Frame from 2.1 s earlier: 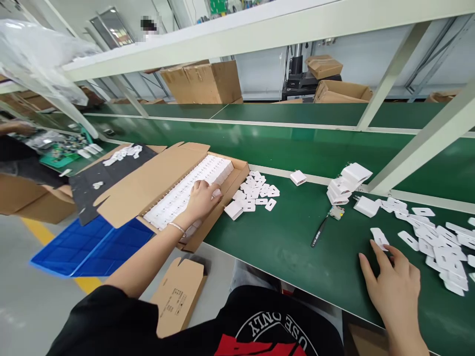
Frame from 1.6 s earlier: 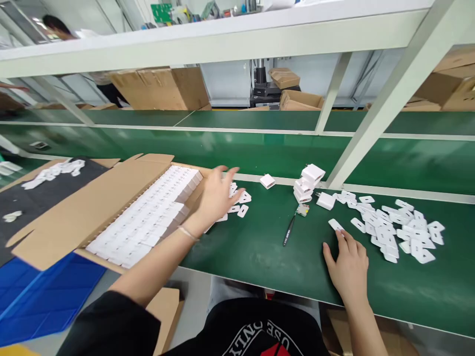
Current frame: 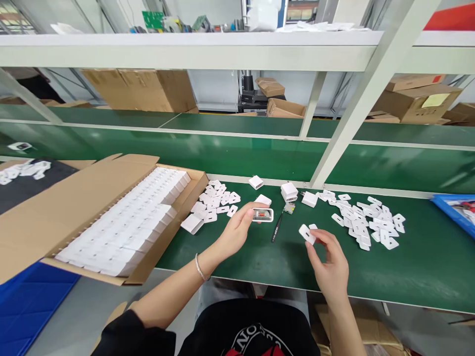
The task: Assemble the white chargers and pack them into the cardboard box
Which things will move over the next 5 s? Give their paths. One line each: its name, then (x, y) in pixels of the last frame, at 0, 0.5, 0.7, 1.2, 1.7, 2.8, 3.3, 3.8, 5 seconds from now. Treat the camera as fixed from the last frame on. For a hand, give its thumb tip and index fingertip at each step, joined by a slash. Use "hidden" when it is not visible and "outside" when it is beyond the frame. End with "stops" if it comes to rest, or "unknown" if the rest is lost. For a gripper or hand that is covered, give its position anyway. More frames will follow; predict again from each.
white charger body: (262, 215) (264, 243) (262, 244) (259, 244) (263, 249) (260, 253) (222, 220) (172, 202) hidden
white slotted charger cap: (307, 234) (264, 243) (261, 244) (257, 245) (260, 250) hidden hidden hidden hidden
white slotted charger cap: (313, 227) (313, 227) (313, 227) (313, 227) (313, 227) (313, 227) (313, 227) (313, 227) (319, 238)
left hand: (253, 207)/(268, 208) (258, 233)/(273, 236) (260, 237)/(272, 237) (257, 241)/(267, 238) (253, 242)/(268, 241) (240, 239)/(256, 232) (218, 219)/(219, 205) (176, 202)/(174, 199) (253, 182)/(266, 191)
right hand: (310, 242)/(309, 234) (273, 251)/(261, 241) (271, 254)/(257, 245) (268, 254)/(258, 243) (268, 242)/(262, 241) (257, 256)/(258, 243) (272, 248)/(277, 228) (315, 241)/(324, 231) (325, 236)/(321, 241)

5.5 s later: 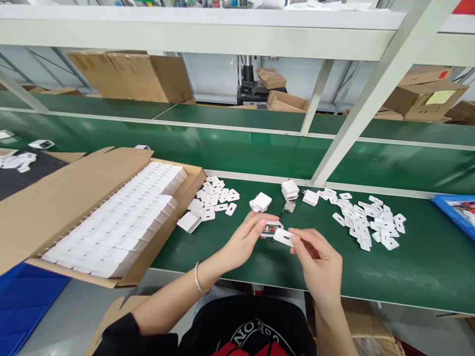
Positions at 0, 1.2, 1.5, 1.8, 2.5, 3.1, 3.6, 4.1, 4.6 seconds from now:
white charger body: (270, 228) (272, 234) (268, 237) (267, 239) (265, 235) (180, 192) (171, 191) hidden hidden
white charger body: (142, 147) (142, 147) (142, 147) (142, 147) (142, 147) (142, 147) (142, 147) (142, 147) (296, 145)
white slotted charger cap: (284, 237) (269, 239) (265, 243) (264, 242) hidden hidden hidden hidden hidden
white slotted charger cap: hidden hidden hidden hidden hidden hidden hidden (344, 222) (327, 231)
left hand: (266, 218)/(278, 220) (261, 233)/(279, 224) (262, 238)/(276, 234) (254, 235)/(273, 231) (246, 229)/(262, 223) (186, 195)/(185, 185) (179, 190)/(177, 189) (256, 168)/(257, 155) (280, 155)/(283, 150)
right hand: (293, 235)/(288, 232) (274, 236)/(271, 225) (273, 236)/(268, 226) (272, 233)/(266, 230) (263, 242)/(266, 224) (285, 241)/(286, 232) (326, 246)/(332, 238) (340, 234)/(340, 226) (330, 235)/(327, 228)

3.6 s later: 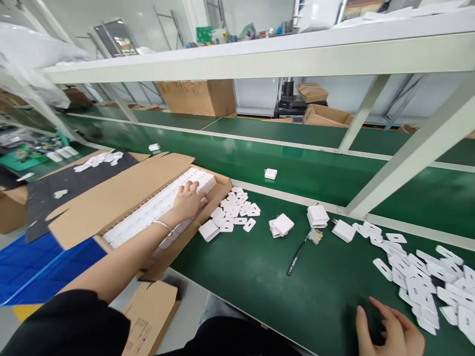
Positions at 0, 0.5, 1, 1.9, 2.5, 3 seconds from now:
white charger body: (271, 174) (271, 174) (315, 178) (279, 319) hidden hidden
white slotted charger cap: hidden (390, 277) (362, 283) (347, 313) (295, 355) outside
white slotted charger cap: hidden (377, 267) (370, 278) hidden hidden (368, 282)
left hand: (205, 198)/(204, 197) (281, 186)/(283, 172) (309, 177)/(312, 172) (295, 315)/(304, 285) (297, 348)/(305, 335) outside
right hand: (359, 305)/(369, 294) (382, 292)/(384, 280) (366, 290)/(363, 278) (352, 333)/(358, 325) outside outside/(262, 344)

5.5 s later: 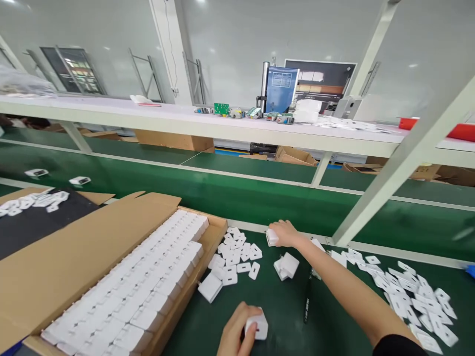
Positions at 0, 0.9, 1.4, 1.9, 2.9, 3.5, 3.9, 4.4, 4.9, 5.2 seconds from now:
white charger body: hidden (295, 352) (295, 343) (281, 328) hidden hidden hidden hidden hidden hidden
white charger body: (272, 237) (278, 245) stops
white charger body: (289, 264) (289, 264) (289, 264) (289, 264) (289, 264) (304, 289) (310, 320) (308, 350) (315, 355) (312, 348)
white slotted charger cap: (365, 307) (365, 307) (365, 307) (365, 307) (355, 316) (361, 324) (360, 320) outside (311, 354) (310, 348)
right hand: (277, 245)/(269, 232) (296, 352)/(285, 327) (298, 349)/(288, 326) (299, 343)/(291, 307) (361, 324)/(354, 309) (371, 325)/(362, 316) (362, 325)/(360, 320) outside/(334, 348) (338, 346)/(314, 320) (322, 338)/(301, 332)

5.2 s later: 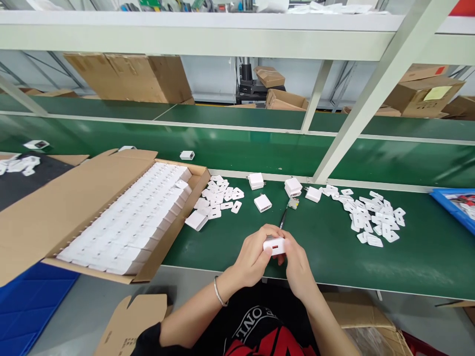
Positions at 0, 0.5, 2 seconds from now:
white charger body: (274, 245) (280, 238) (277, 245)
right hand: (283, 238)/(269, 238) (285, 238)/(280, 228) (286, 238)/(276, 239)

